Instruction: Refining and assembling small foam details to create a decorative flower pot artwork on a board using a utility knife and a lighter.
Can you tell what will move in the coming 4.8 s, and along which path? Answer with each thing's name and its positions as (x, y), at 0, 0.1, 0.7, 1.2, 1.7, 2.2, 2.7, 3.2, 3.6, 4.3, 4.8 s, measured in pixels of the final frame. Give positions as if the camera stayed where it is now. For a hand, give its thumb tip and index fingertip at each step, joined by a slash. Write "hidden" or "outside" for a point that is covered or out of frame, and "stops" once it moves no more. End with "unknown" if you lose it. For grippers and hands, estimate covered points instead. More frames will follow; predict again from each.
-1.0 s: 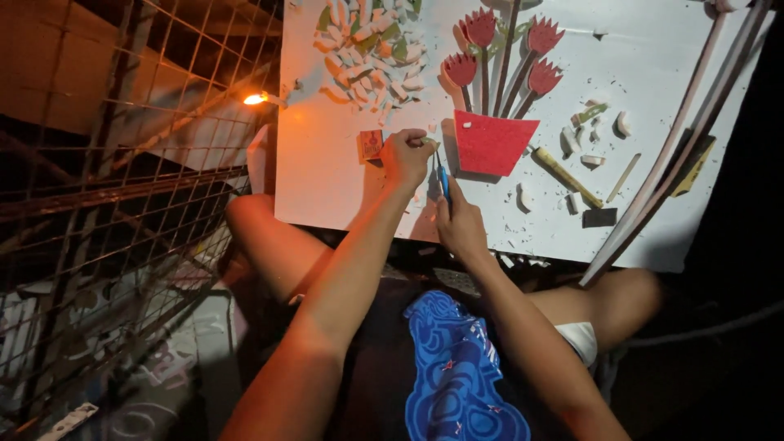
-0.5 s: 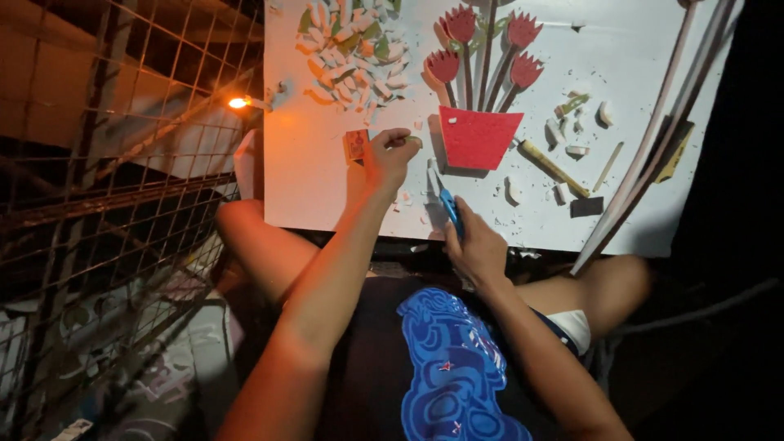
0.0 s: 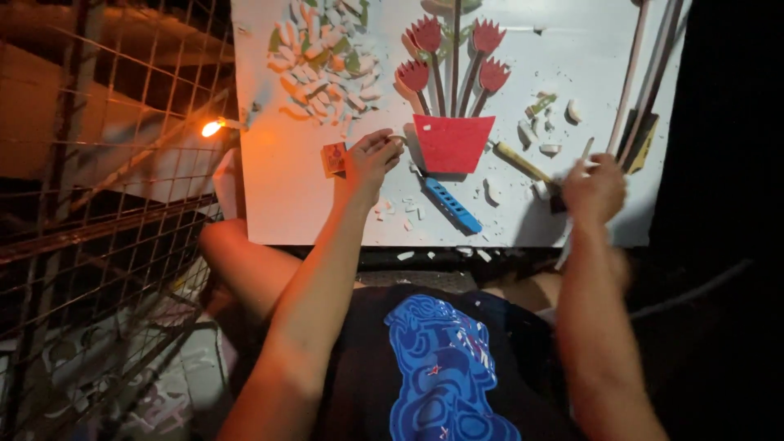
thin translucent glue stick: (584, 157) (585, 159) (488, 136) (228, 121) (228, 117) (231, 116) (399, 114) (416, 134) (416, 136) hidden hidden
left hand: (401, 140)/(390, 133) (399, 140)/(390, 132) (405, 136)/(393, 132) (406, 135)/(394, 133) (408, 133)/(397, 131) (408, 134)/(398, 131) (399, 134)/(392, 128) (403, 133)/(395, 129) (402, 134)/(396, 131) (402, 134)/(396, 132) (424, 147)/(415, 143)
right hand: (581, 163)/(591, 161) (586, 165)/(599, 167) (477, 143)/(490, 129) (251, 139)/(253, 142) (251, 134)/(254, 139) (255, 131)/(256, 140) (410, 135)/(406, 124) (427, 152)/(422, 142) (428, 158)/(423, 148) (449, 163)/(445, 154) (477, 138)/(493, 127)

